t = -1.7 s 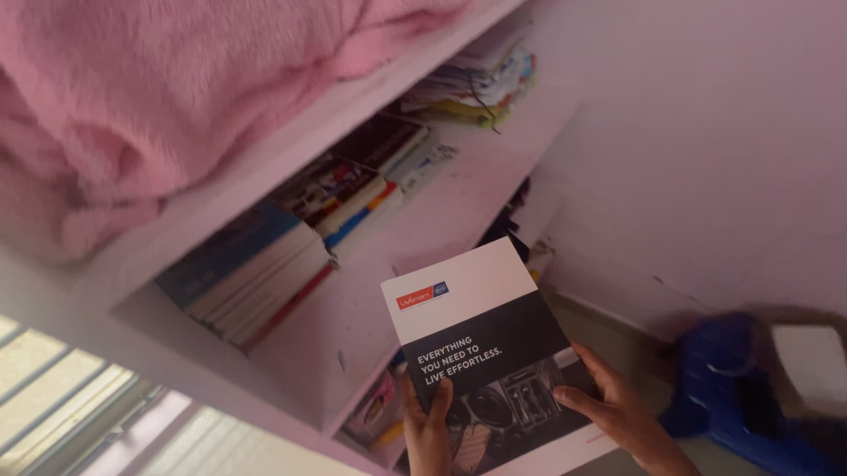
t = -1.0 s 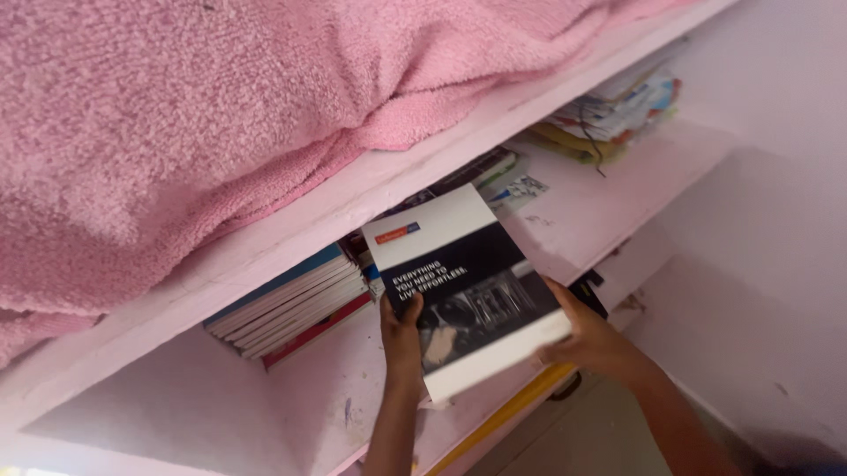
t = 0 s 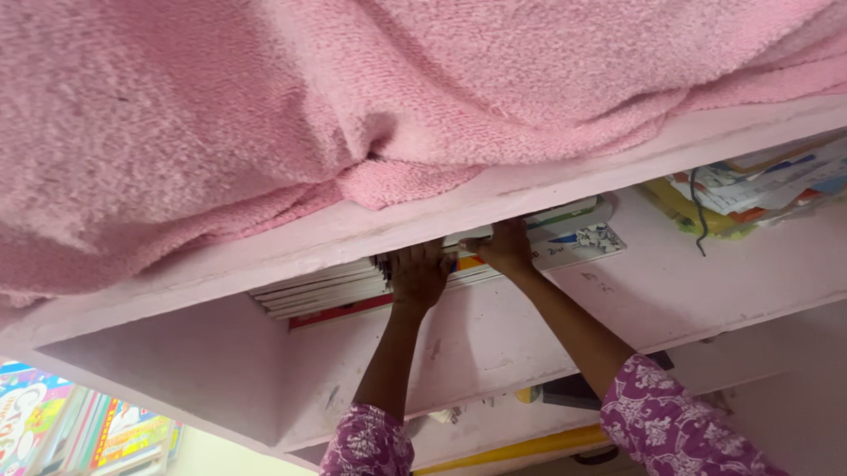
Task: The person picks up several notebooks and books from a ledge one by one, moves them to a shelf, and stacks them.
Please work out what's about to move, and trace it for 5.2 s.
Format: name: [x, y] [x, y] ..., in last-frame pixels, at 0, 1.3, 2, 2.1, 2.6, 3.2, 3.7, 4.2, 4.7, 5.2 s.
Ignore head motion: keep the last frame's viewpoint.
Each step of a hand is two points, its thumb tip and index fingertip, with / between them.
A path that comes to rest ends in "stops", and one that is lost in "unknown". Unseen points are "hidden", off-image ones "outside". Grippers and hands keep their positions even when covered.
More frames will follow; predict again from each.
black and white book: [457, 238] [370, 255] stops
TRT DSC study book: hidden [77, 429] [77, 429] [77, 429] [77, 429] [77, 429] [104, 411] [38, 429] outside outside
left hand: [452, 258]/[438, 230] outside/[331, 465] outside outside outside [109, 461]/[86, 456] [133, 443]/[124, 439] [103, 439]/[132, 431] outside/[12, 394] outside/[15, 414]
right hand: [463, 247]/[488, 210] [395, 382]/[420, 345] outside outside outside [171, 439]/[195, 416] [179, 430]/[192, 422] [98, 444]/[116, 427] [53, 475]/[97, 443] outside/[122, 456]

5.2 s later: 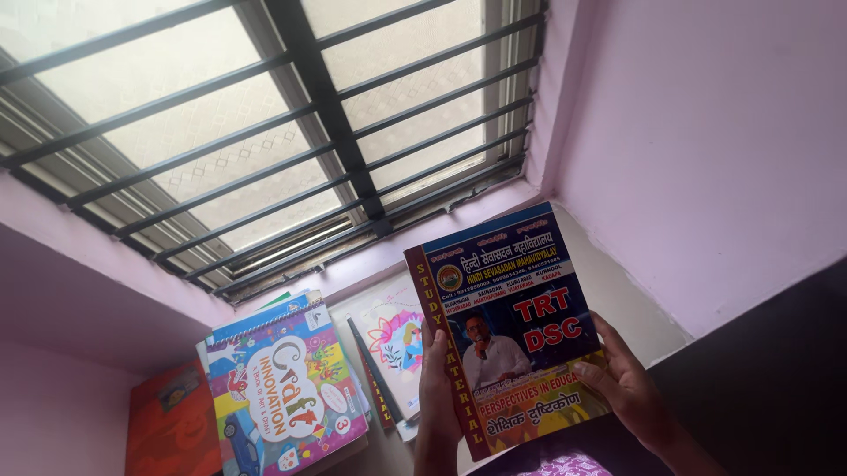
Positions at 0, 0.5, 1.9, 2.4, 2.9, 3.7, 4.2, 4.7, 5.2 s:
TRT DSC study book: [511, 331] outside outside outside outside [820, 30] [808, 27] [797, 2] [797, 2]
left hand: [438, 333]/[444, 306] [730, 359]/[707, 321] outside outside/[844, 51] outside outside [833, 69]/[820, 28] outside/[844, 104] outside
right hand: [580, 364]/[585, 315] outside outside outside outside [809, 32]/[794, 19] [810, 60]/[808, 24] outside outside

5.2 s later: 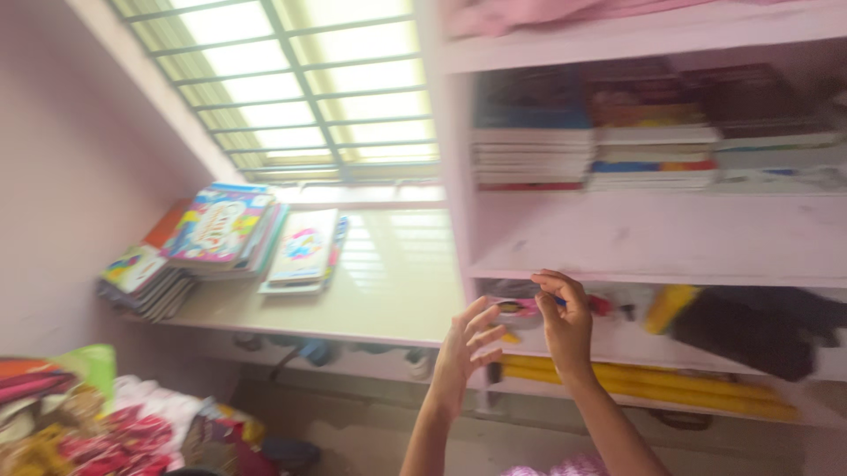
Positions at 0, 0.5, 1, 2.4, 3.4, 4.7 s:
cream notebook with girl illustration: [304, 246] [304, 246] [304, 246] [336, 249] [283, 210] [347, 414]
left hand: [454, 319]/[482, 301] [248, 376]/[283, 357] [225, 316]/[257, 309] [312, 258]/[316, 268] [272, 200]/[289, 189] [360, 379]/[400, 342]
right hand: [540, 294]/[536, 281] [338, 331]/[332, 322] [310, 268]/[304, 264] [348, 265]/[366, 259] [316, 194]/[354, 198] outside

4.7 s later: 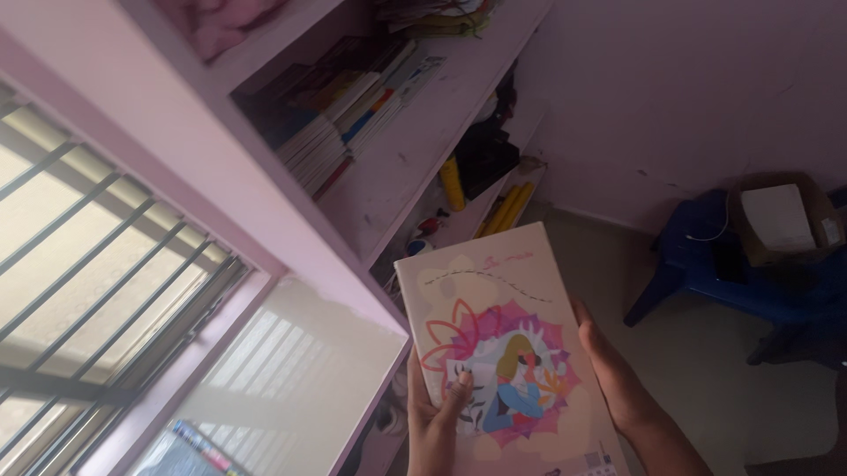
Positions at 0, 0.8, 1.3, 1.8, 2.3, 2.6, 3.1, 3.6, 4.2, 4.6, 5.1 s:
cream notebook with girl illustration: [506, 370] [474, 108] [382, 76] [332, 67] [328, 104] [332, 96] [307, 84] stops
left hand: [462, 374]/[432, 335] [446, 136]/[421, 136] [351, 107]/[322, 122] [371, 101]/[341, 76] [354, 127]/[324, 102] [361, 125]/[328, 101] [402, 142]/[371, 132] [450, 154]/[420, 138] [425, 266]/[403, 257] [376, 429]/[355, 423] outside
right hand: [589, 320]/[556, 297] [536, 176]/[531, 133] [436, 100]/[419, 70] [355, 95]/[346, 72] [334, 103]/[326, 94] [357, 125]/[339, 93] [385, 148]/[365, 110] [405, 125]/[395, 119] [383, 218]/[377, 220] [342, 366]/[335, 374] [239, 445]/[235, 452]

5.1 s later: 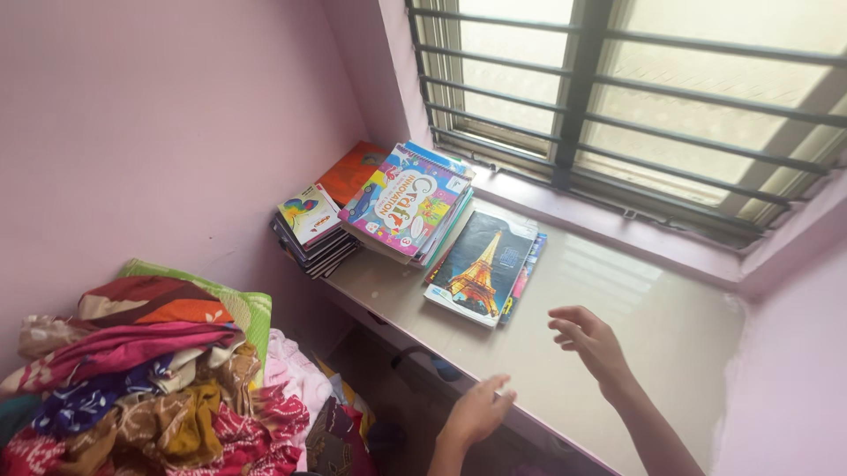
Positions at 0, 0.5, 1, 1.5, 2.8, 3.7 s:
Eiffel Tower notebook: [482, 266] [482, 266] [498, 260] [519, 272] [596, 363] outside
left hand: [512, 392]/[504, 375] [468, 298]/[446, 277] [475, 263]/[454, 251] [488, 252]/[487, 243] [555, 332]/[575, 314] outside
right hand: [561, 320]/[552, 315] [500, 307]/[513, 296] [496, 302]/[535, 297] [536, 303]/[533, 314] [772, 400]/[761, 392] outside

